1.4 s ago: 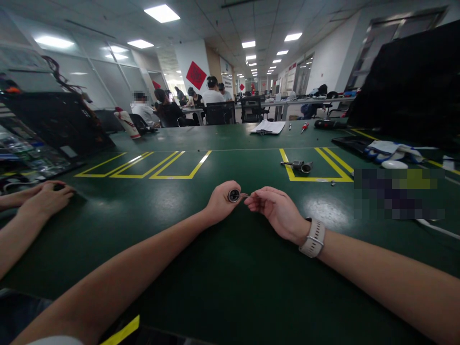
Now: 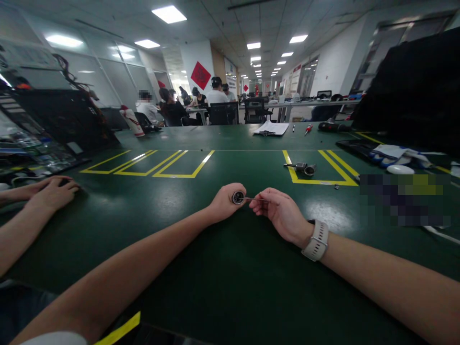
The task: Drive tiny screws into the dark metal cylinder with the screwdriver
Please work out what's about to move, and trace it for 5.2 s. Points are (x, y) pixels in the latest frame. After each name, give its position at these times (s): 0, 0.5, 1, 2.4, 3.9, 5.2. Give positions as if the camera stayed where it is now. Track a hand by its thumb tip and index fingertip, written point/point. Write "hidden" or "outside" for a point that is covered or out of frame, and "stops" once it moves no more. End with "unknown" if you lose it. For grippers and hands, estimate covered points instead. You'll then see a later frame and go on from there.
right hand: (260, 194)/(259, 199) (262, 195)/(262, 200) (260, 197)/(260, 202) (253, 200)/(250, 206) (258, 195)/(256, 201) (257, 197)/(255, 204)

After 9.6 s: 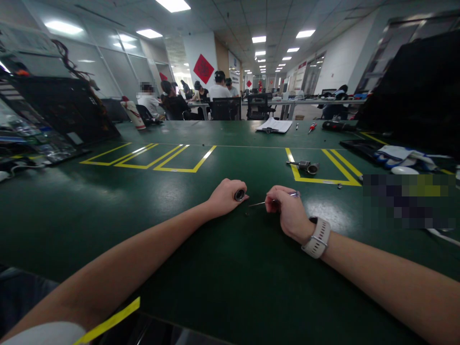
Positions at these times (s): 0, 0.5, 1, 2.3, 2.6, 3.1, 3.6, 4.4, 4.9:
dark metal cylinder: (239, 195) (240, 194) (240, 194) (240, 200) (240, 197) (241, 198) (237, 191) (231, 179) (232, 179)
purple-handled screwdriver: (275, 199) (268, 201) (266, 203) (267, 197) (270, 196) (271, 197) (276, 194) (252, 220) (272, 200)
left hand: (247, 198)/(242, 197) (247, 197)/(242, 197) (248, 197)/(242, 196) (247, 199)/(244, 202) (247, 197)/(244, 200) (245, 197)/(243, 199) (243, 192)/(239, 193) (239, 182)/(235, 177) (241, 183)/(237, 173)
right hand: (267, 194)/(269, 204) (257, 197)/(254, 201) (252, 203)/(251, 209) (262, 193)/(261, 200) (262, 193)/(262, 199) (265, 193)/(266, 201) (267, 188)/(266, 195) (241, 224)/(234, 220) (258, 190)/(262, 206)

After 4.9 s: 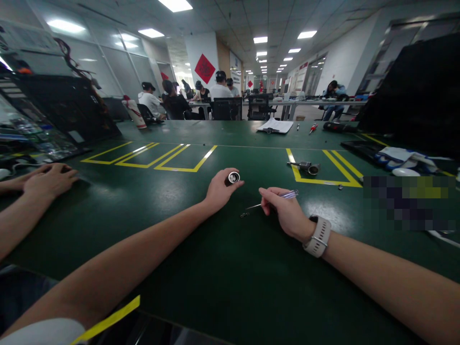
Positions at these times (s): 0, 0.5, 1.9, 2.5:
dark metal cylinder: (233, 178) (238, 184) stops

